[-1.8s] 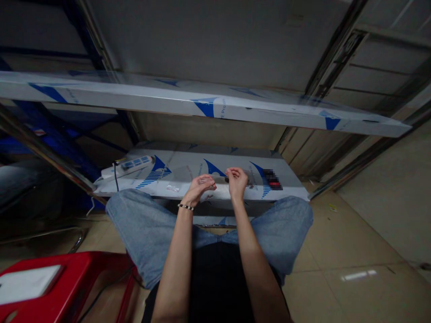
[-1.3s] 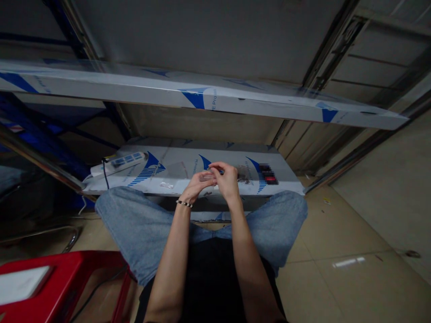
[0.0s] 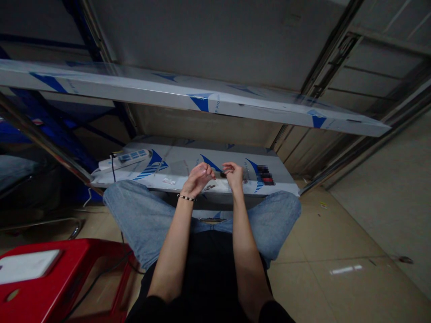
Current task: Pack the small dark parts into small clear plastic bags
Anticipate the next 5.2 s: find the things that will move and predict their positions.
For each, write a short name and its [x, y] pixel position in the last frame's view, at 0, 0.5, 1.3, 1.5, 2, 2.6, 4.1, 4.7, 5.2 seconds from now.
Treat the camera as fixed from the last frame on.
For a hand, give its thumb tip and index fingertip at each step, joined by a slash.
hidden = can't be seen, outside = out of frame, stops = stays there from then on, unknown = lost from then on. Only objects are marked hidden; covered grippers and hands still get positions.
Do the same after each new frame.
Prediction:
small clear plastic bag: [210, 182] [207, 186] [201, 184] [201, 184] [205, 182] [206, 182] [206, 171] [205, 178] [205, 173]
small dark part: hidden hidden [223, 174] [222, 165] [207, 171] hidden hidden hidden hidden
small dark part: hidden hidden hidden hidden hidden hidden hidden [218, 177] [221, 160]
left hand: [208, 171]/[207, 172] [213, 178]/[213, 175] [206, 174]/[206, 172] [208, 176]/[205, 174] [213, 181]/[211, 177] [207, 169]/[210, 167] [207, 162]/[207, 168] [214, 172]/[207, 174] [207, 166]/[206, 168]
right hand: [228, 174]/[222, 166] [226, 178]/[224, 175] [225, 175]/[224, 175] [222, 165]/[221, 165] [206, 174]/[206, 173] [214, 163]/[211, 167] [228, 172]/[227, 171] [219, 177]/[218, 176] [221, 159]/[222, 159]

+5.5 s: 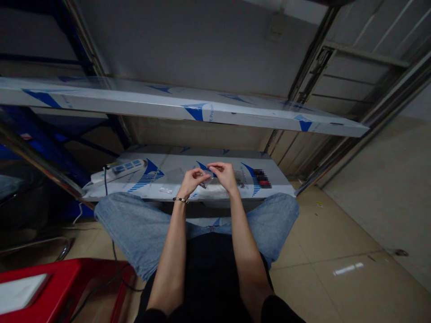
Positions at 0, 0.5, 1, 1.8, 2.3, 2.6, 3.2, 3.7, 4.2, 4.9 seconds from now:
small clear plastic bag: [205, 179] [206, 182] [206, 183] [209, 183] [211, 173] [207, 170] [212, 170] [210, 167] [211, 168] [206, 174]
left hand: [211, 176]/[206, 177] [212, 176]/[212, 181] [210, 172]/[211, 180] [214, 178]/[215, 179] [218, 177]/[215, 171] [212, 171]/[209, 169] [214, 177]/[214, 175] [212, 172]/[210, 173] [211, 170]/[210, 170] [201, 166]/[202, 169]
right hand: [210, 167]/[207, 167] [213, 171]/[211, 171] [209, 172]/[208, 176] [215, 172]/[213, 174] [217, 166]/[214, 162] [215, 167]/[214, 166] [217, 165]/[217, 168] [216, 167]/[216, 170] [217, 172]/[219, 175] [211, 167]/[209, 172]

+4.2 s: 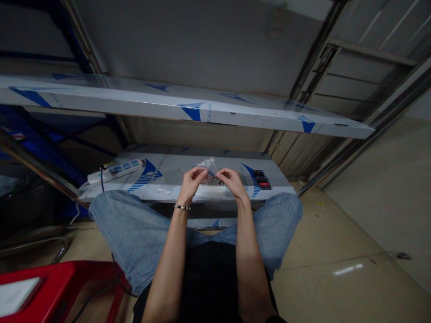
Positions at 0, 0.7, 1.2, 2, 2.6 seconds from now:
small clear plastic bag: [209, 170] [204, 175] [201, 177] [208, 180] [206, 186]
left hand: [209, 172]/[208, 171] [199, 167]/[199, 170] [197, 167]/[197, 170] [210, 170]/[208, 176] [205, 173]/[205, 176]
right hand: [216, 174]/[217, 177] [210, 169]/[207, 173] [208, 171]/[205, 175] [209, 169]/[210, 175] [211, 172]/[207, 178]

